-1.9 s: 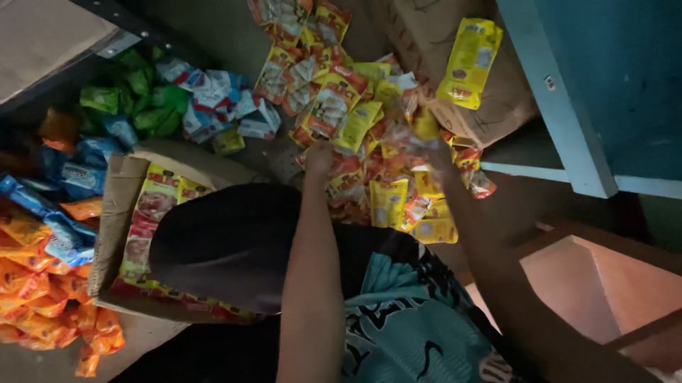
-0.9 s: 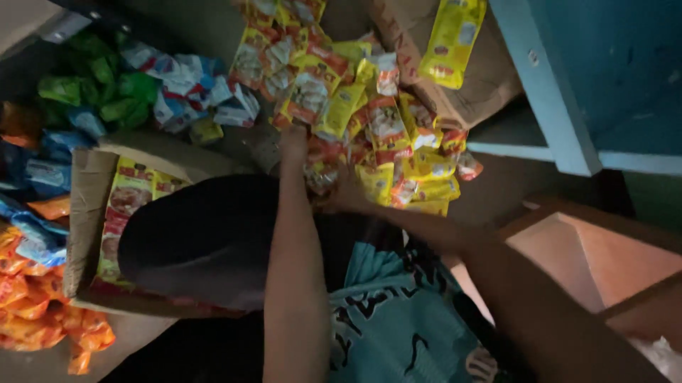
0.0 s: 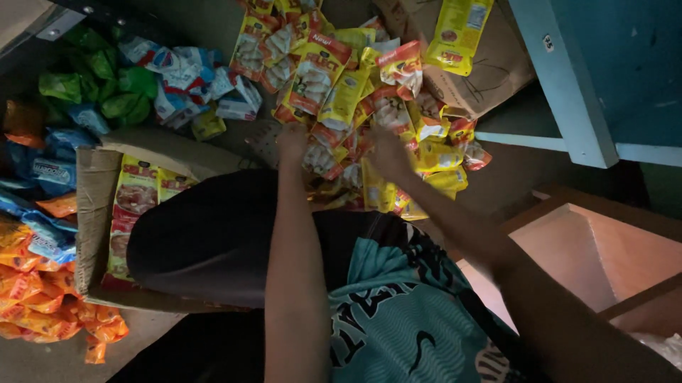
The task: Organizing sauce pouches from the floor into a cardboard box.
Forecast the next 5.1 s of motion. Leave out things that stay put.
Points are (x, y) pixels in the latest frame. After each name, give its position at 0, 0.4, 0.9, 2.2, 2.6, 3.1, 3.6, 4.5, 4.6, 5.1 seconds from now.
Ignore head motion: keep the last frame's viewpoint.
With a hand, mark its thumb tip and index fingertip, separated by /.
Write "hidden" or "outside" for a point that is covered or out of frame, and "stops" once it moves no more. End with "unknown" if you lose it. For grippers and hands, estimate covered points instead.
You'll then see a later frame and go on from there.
yellow and red Select soy sauce pouch: hidden hidden hidden (369, 152) (335, 163) (256, 380) outside (79, 337) (73, 342) (96, 316)
left hand: (301, 124)/(297, 125) (301, 124)/(302, 124) (302, 121)/(301, 120) (307, 114)/(301, 113) (284, 135)/(342, 128) outside/(278, 304) outside/(226, 343) (45, 336)/(93, 310) (39, 343)/(87, 315) (65, 314)/(107, 293)
right hand: (368, 156)/(368, 135) (360, 172)/(355, 156) (414, 119)/(414, 111) (370, 155)/(370, 155) (331, 94)/(340, 88) (261, 373)/(252, 331) outside (53, 342)/(37, 331) (63, 344)/(43, 337) (93, 328)/(79, 316)

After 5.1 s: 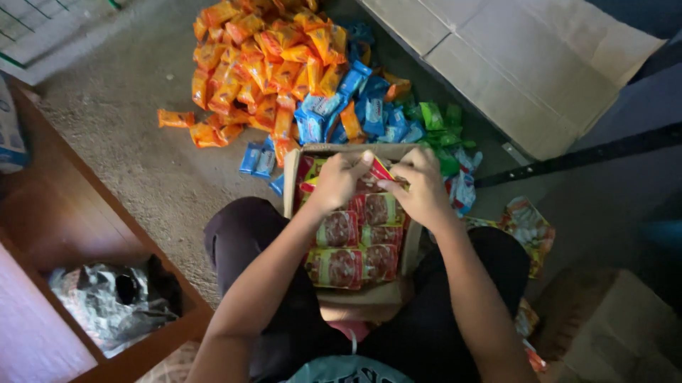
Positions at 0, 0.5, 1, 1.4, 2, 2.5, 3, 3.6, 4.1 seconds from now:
yellow and red Select soy sauce pouch: (373, 179) (362, 171) (389, 157) (410, 188) (385, 222) (381, 226) (378, 225) (382, 227) (392, 229)
left hand: (370, 157)/(371, 175) (342, 137)/(365, 152) (319, 134)/(368, 128) (378, 181)/(386, 186) (359, 223)/(352, 227) (354, 225)/(354, 224) (356, 226)/(351, 223) (381, 214)/(369, 184) (381, 213)/(373, 186)
right hand: (380, 185)/(393, 177) (375, 187)/(398, 145) (418, 167)/(406, 158) (448, 174)/(445, 187) (411, 209)/(413, 217) (402, 213)/(405, 214) (404, 218)/(409, 205) (386, 211)/(398, 192) (403, 207)/(416, 193)

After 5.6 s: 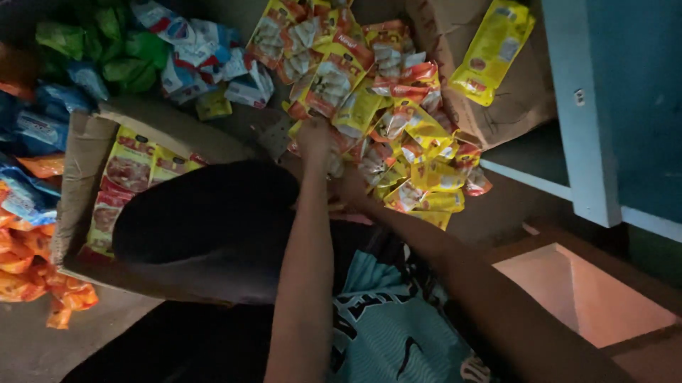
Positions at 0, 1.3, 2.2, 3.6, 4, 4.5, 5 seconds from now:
yellow and red Select soy sauce pouch: hidden hidden (382, 149) (28, 345) (0, 372) outside outside
left hand: (321, 118)/(321, 123) (316, 122)/(313, 120) (347, 117)/(344, 113) outside outside outside outside
right hand: (330, 186)/(340, 168) (323, 213)/(312, 187) (402, 143)/(403, 142) (39, 312)/(43, 303) (6, 290)/(31, 291) (25, 321)/(22, 292) outside

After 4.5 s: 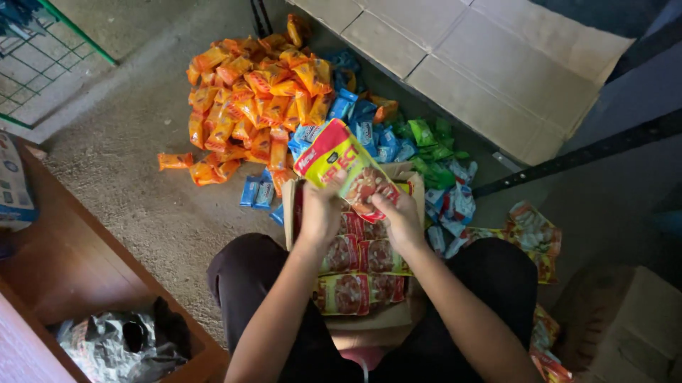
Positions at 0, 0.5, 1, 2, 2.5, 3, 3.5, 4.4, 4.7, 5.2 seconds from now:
yellow and red Select soy sauce pouch: (347, 170) (344, 179) (352, 177) (371, 169) (373, 177) (363, 191) (387, 220) (398, 274) (391, 275) (388, 274)
left hand: (338, 170)/(342, 156) (345, 174)/(351, 165) (373, 195)/(374, 173) (395, 221)/(397, 196) (352, 185)/(357, 169) (365, 195)/(367, 185) (383, 230)/(390, 212) (390, 281)/(384, 272) (382, 273)/(378, 265) (391, 275)/(385, 244)
right hand: (376, 197)/(372, 182) (386, 194)/(376, 184) (364, 209)/(388, 168) (403, 196)/(408, 166) (421, 187)/(417, 184) (394, 211)/(405, 210) (421, 230)/(409, 195) (427, 258)/(435, 267) (420, 264)/(425, 266) (417, 264)/(426, 262)

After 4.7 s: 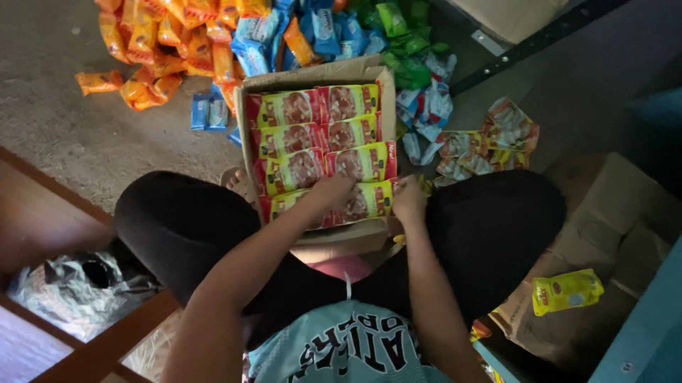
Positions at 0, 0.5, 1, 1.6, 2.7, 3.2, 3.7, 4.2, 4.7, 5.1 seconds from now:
yellow and red Select soy sauce pouch: (364, 200) (361, 200) (361, 201) (346, 211) stops
yellow and red Select soy sauce pouch: hidden hidden hidden hidden hidden hidden hidden (465, 251) (618, 206) (345, 72)
left hand: (357, 197)/(353, 189) (365, 199)/(357, 167) (361, 220)/(372, 186) (353, 181)/(337, 150) (347, 175)/(343, 154) (482, 183)/(498, 179) (499, 183)/(504, 185) (471, 219)/(461, 222) (572, 234)/(581, 191) (339, 115)/(353, 88)
right hand: (397, 184)/(402, 185) (393, 184)/(402, 180) (393, 182)/(401, 179) (361, 170)/(373, 145) (372, 159)/(391, 141) (600, 297)/(606, 288) (427, 248)/(424, 244) (463, 255)/(451, 248) outside/(622, 187) (388, 64)/outside

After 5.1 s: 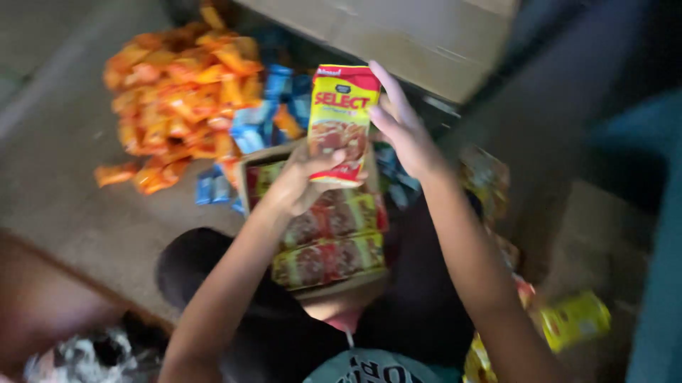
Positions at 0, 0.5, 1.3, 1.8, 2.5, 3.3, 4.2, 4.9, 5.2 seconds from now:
yellow and red Select soy sauce pouch: (342, 123) (290, 120) (293, 108) (305, 110) (305, 125) (325, 149) (289, 163) (282, 166) (288, 169)
left hand: (340, 155)/(349, 135) (315, 145)/(310, 130) (315, 151)/(292, 113) (323, 156)/(304, 118) (267, 131)/(279, 115) (269, 131)/(293, 132) (255, 153)/(246, 147) (294, 184)/(289, 157) (297, 184)/(289, 155)
right hand: (373, 113)/(372, 69) (305, 166)/(313, 115) (328, 145)/(339, 115) (356, 127)/(364, 111) (357, 123)/(348, 113) (374, 116)/(362, 121) (308, 147)/(318, 152) (290, 177)/(295, 149) (293, 184)/(298, 155)

